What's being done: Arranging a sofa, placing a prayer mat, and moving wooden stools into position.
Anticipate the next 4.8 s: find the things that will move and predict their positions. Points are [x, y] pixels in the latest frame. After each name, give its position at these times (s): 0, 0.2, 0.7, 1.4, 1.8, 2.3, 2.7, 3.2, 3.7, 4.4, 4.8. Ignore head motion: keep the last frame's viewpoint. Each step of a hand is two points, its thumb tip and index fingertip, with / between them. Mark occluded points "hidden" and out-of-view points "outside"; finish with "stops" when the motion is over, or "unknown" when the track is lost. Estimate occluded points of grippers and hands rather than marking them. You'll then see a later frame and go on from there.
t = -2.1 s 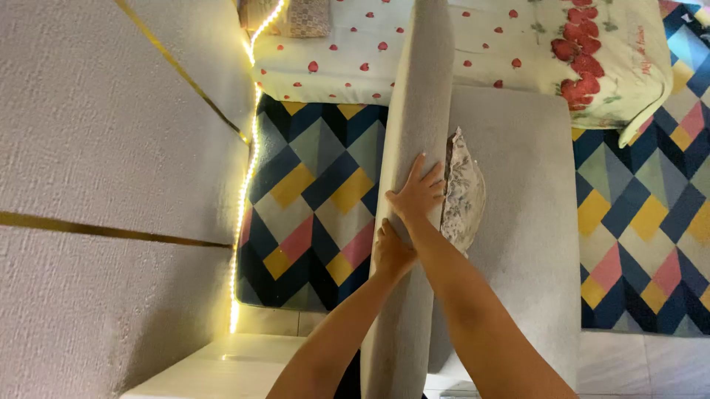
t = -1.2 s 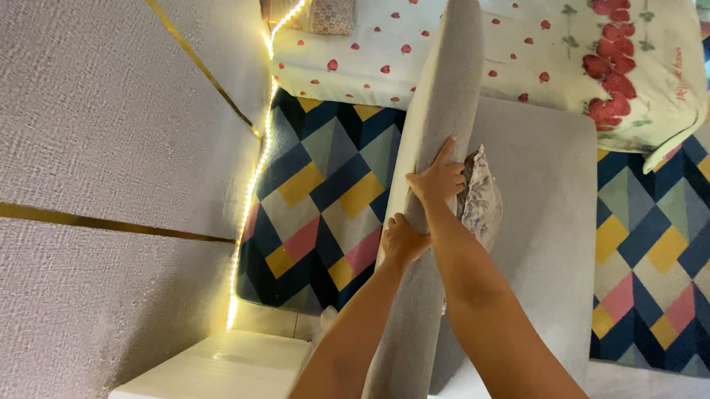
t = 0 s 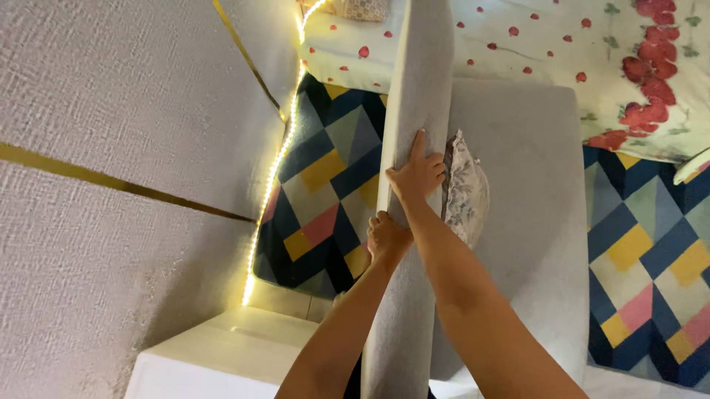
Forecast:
gray upholstered sofa: [480, 219] [483, 222] [494, 264] [504, 330] [491, 351] [510, 367] [505, 373] [490, 363] [485, 362] [455, 352] [458, 340]
left hand: [420, 222]/[384, 216] [425, 232]/[387, 223] [442, 307]/[386, 285] outside/[395, 387] outside outside outside outside outside outside outside/[320, 366]
right hand: [389, 169]/[425, 129] [386, 183]/[421, 140] [390, 248]/[413, 198] [396, 356]/[410, 313] outside/[386, 382] outside outside outside outside outside [358, 343]/[351, 301]

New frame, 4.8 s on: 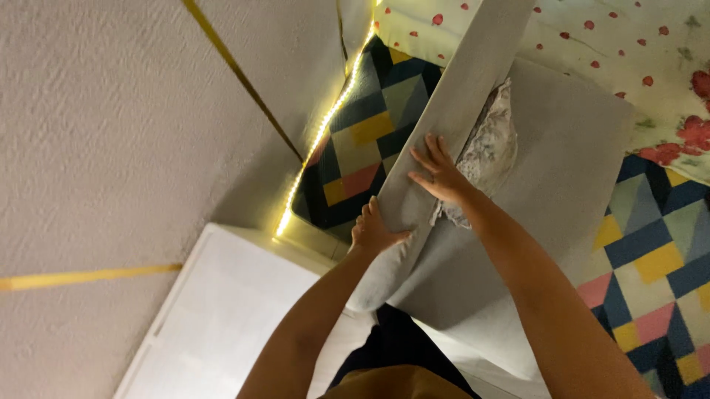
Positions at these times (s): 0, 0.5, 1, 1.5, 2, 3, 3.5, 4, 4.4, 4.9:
gray upholstered sofa: [496, 191] [508, 161] [512, 147] [506, 135] [509, 138] [508, 154] [501, 156] [502, 167] [508, 170] [508, 166]
left hand: [409, 237]/[370, 196] [449, 171]/[413, 137] [460, 138]/[426, 125] [466, 134]/[431, 115] [472, 124]/[435, 115] [455, 148]/[427, 127] [443, 180]/[410, 151] [436, 191]/[401, 155] [426, 166]/[398, 146] [425, 164]/[399, 144]
right hand: [409, 177]/[411, 147] [431, 111]/[468, 77] [449, 81]/[505, 47] [450, 71]/[505, 51] [457, 73]/[508, 45] [441, 98]/[481, 64] [428, 121]/[454, 86] [417, 138]/[434, 109] stops

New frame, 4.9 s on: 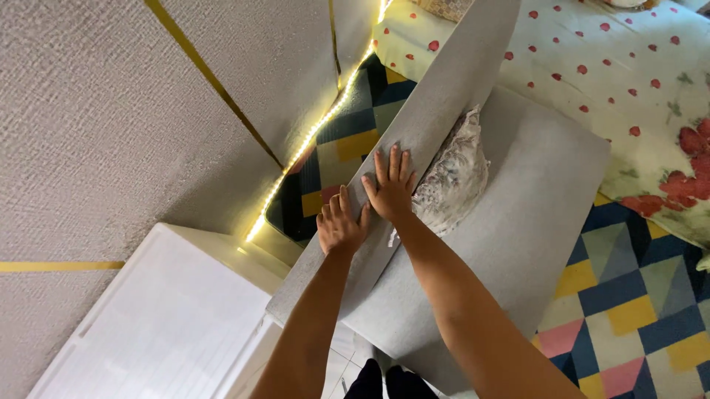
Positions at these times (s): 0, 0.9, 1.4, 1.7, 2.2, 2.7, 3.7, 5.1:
gray upholstered sofa: [455, 211] [454, 202] [471, 206] [483, 204] [474, 203] [482, 181] [481, 158] [499, 118]
left hand: [368, 206]/[341, 185] [366, 200]/[347, 174] [389, 204]/[340, 173] [394, 200]/[343, 167] [391, 198]/[342, 164] [400, 190]/[349, 156] [390, 174]/[337, 143] [393, 84]/[368, 109]
right hand: [363, 178]/[378, 150] [360, 173]/[375, 143] [385, 163]/[374, 139] [410, 162]/[381, 135] [408, 161]/[380, 133] [413, 158]/[387, 125] [434, 106]/[399, 51] [423, 11]/[432, 18]

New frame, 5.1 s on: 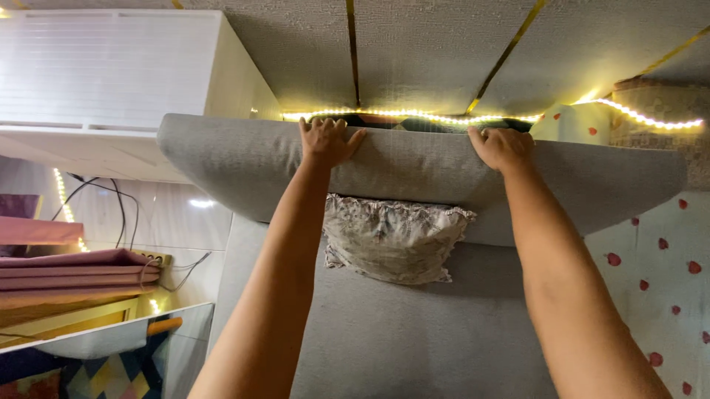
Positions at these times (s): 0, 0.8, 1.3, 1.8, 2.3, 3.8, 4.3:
gray upholstered sofa: [405, 262] [400, 255] [398, 250] [394, 231] [417, 250] [415, 246] [398, 238]
left hand: [365, 131]/[341, 125] [368, 112]/[344, 111] [360, 122]/[341, 111] [354, 106]/[345, 107] [392, 114]/[378, 106] [461, 118]/[436, 107] [458, 108]/[431, 102]
right hand: [471, 125]/[486, 144] [488, 121]/[500, 127] [480, 132]/[488, 143] [492, 117]/[489, 127] [501, 129]/[504, 135] [616, 123]/[613, 138] [569, 109]/[574, 134]

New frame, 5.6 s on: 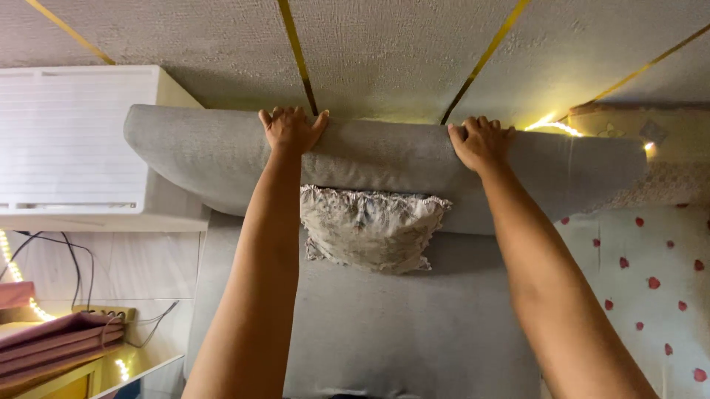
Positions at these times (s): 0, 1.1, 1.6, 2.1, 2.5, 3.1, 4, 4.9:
gray upholstered sofa: [375, 248] [404, 254] [423, 256] [424, 251] [425, 249] [411, 242] [391, 224] [403, 224]
left hand: [326, 113]/[300, 120] [423, 130]/[400, 123] [505, 139]/[464, 124] [508, 129]/[470, 122] [510, 132]/[475, 120] [426, 139]/[407, 107] [376, 107]/[341, 93] [407, 117]/[383, 92]
right hand: [451, 130]/[466, 130] [473, 148]/[482, 129] [600, 148]/[607, 153] [597, 132]/[602, 129] [601, 136]/[611, 117] [506, 137]/[521, 107] [447, 115]/[467, 97] [456, 140]/[467, 104]

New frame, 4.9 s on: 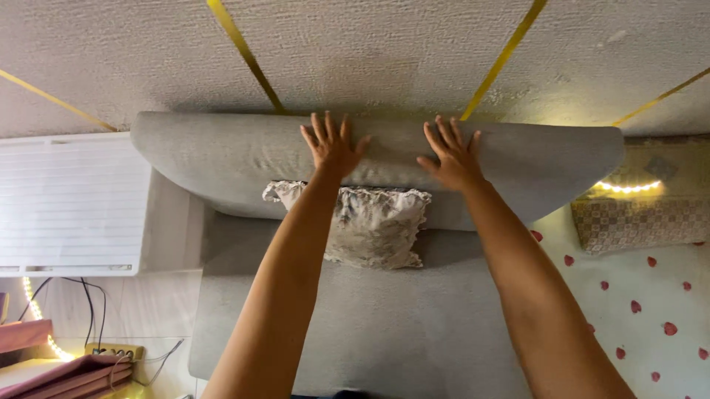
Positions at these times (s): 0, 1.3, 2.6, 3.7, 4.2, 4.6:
gray upholstered sofa: [366, 246] [350, 239] [369, 233] [365, 223] stops
left hand: [367, 138]/[344, 113] [473, 168]/[449, 108] [346, 164]/[329, 116] [320, 180]/[308, 139] [314, 233]/[296, 195] [304, 301]/[277, 263]
right hand: [416, 161]/[426, 124] [545, 167]/[554, 108] [425, 159]/[438, 110] [415, 165]/[419, 130] [385, 215]/[387, 179] [383, 278]/[381, 237]

